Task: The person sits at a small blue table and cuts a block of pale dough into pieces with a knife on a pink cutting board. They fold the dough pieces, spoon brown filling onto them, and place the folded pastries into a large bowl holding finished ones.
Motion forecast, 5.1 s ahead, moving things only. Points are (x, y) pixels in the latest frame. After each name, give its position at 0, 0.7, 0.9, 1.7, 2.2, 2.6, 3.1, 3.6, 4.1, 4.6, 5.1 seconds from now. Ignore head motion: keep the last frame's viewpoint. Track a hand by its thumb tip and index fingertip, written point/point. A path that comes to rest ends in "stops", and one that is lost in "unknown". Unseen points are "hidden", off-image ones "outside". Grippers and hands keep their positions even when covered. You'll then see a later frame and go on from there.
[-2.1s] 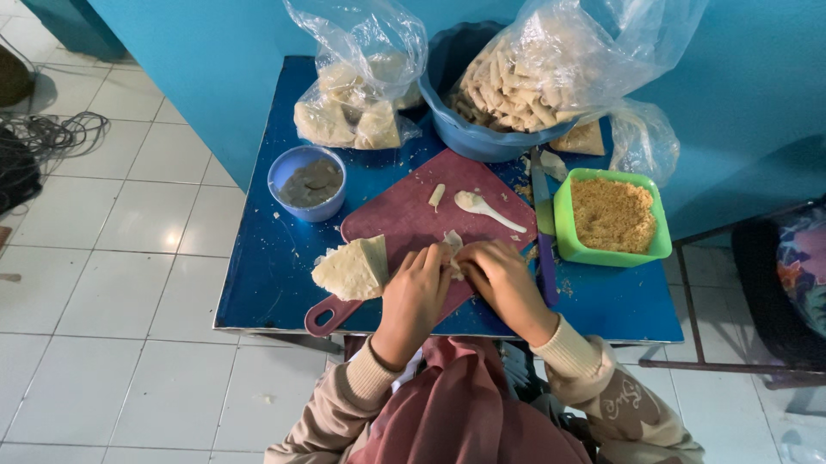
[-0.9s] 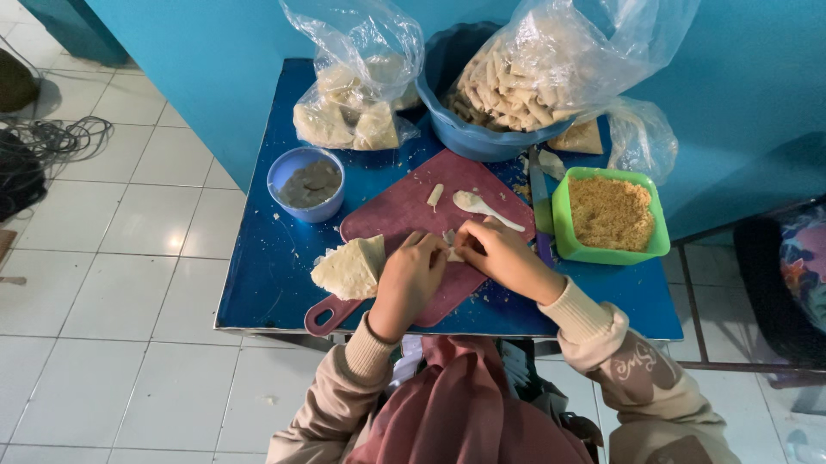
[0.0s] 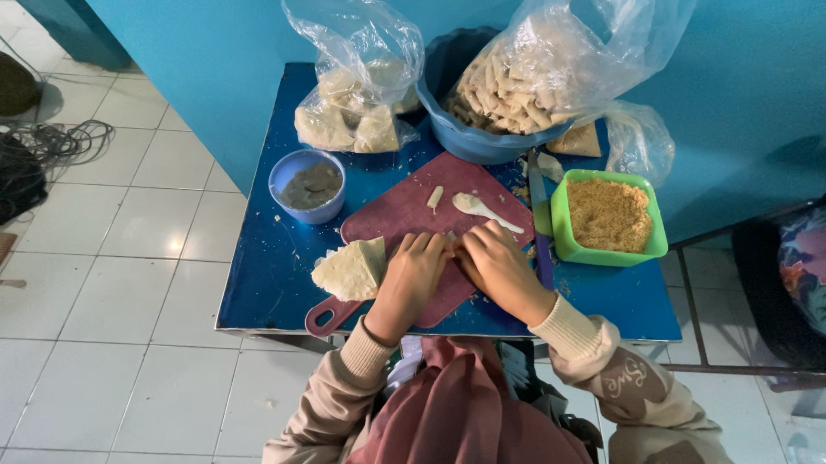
thin pastry wrapper (rolled into a small roll): (452, 250) (451, 243) (452, 241) (438, 219) (428, 197) (419, 178) stops
thin pastry wrapper (rolled into a small roll): hidden hidden hidden hidden hidden (370, 260) (369, 222) (454, 249) stops
white plastic spoon: (481, 209) (481, 209) (481, 209) (481, 209) (481, 209) (481, 209) (481, 209) (481, 211) (481, 226) (473, 222) (470, 219)
left hand: (446, 255)/(446, 248) (441, 254)/(444, 239) (435, 256)/(444, 236) (347, 257)/(354, 240) (379, 288)/(362, 267) (357, 275)/(357, 268) (367, 227)/(361, 221) (479, 271)/(464, 240) (458, 277)/(455, 266) stops
right hand: (460, 258)/(462, 246) (464, 256)/(458, 242) (469, 249)/(461, 236) (451, 225)/(443, 217) (421, 210)/(410, 195) (402, 279)/(386, 264) (444, 249)/(429, 236) (492, 223)/(487, 209) (496, 241)/(474, 225) (478, 242)/(466, 225) (479, 240)/(468, 224)

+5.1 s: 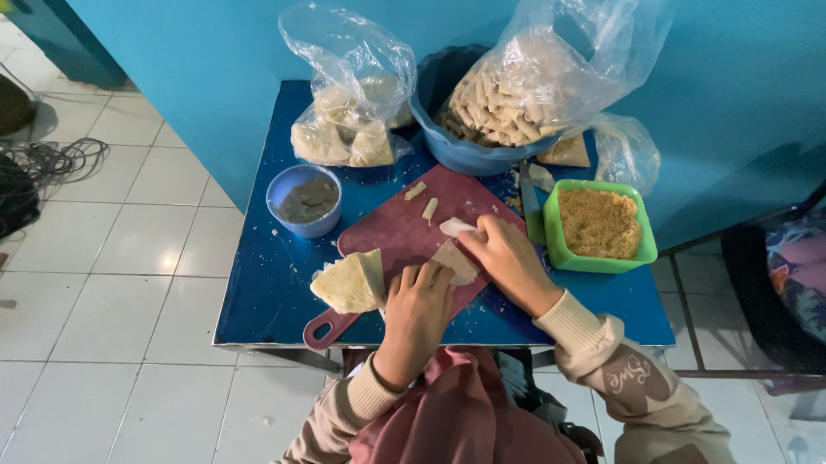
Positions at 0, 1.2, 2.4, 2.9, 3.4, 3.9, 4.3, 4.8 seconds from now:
left hand: (452, 286)/(451, 271) (432, 286)/(444, 262) (425, 272)/(417, 269) (447, 260)/(441, 265) (448, 272)/(445, 268) (443, 283)/(443, 271) (452, 270)/(440, 264) (445, 255)/(441, 244)
right hand: (474, 250)/(464, 234) (569, 223)/(570, 222) (447, 268)/(450, 257) (468, 270)/(475, 264) (462, 267)/(462, 259) (461, 283)/(453, 268) (458, 266)/(458, 260) (460, 266)/(457, 255)

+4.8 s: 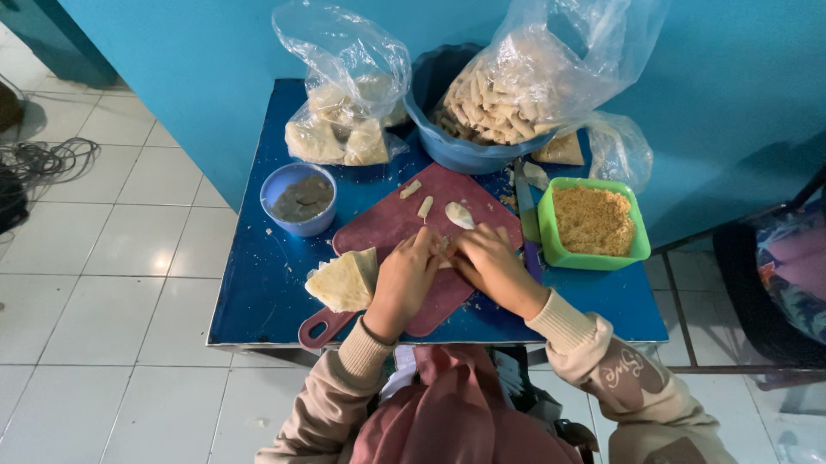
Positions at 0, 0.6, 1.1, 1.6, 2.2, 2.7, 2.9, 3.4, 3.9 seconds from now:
thin pastry wrapper (rolled into a small roll): (445, 259) (448, 248) (446, 246) (441, 243) (435, 239) (425, 192) stops
thin pastry wrapper: hidden hidden hidden hidden hidden hidden hidden (360, 273) (350, 239)
left hand: (440, 254)/(437, 242) (442, 258)/(438, 253) (434, 268)/(442, 242) (434, 253)/(440, 212) (343, 262)/(355, 229) (377, 297)/(355, 265) (374, 299)/(351, 270) (344, 281)/(348, 273) (339, 222)/(338, 214)
right hand: (456, 265)/(453, 254) (456, 261)/(455, 250) (462, 272)/(452, 249) (457, 248)/(447, 228) (439, 247)/(442, 241) (431, 191)/(438, 193) (416, 237)/(419, 234) (388, 295)/(367, 284) (407, 278)/(401, 268)

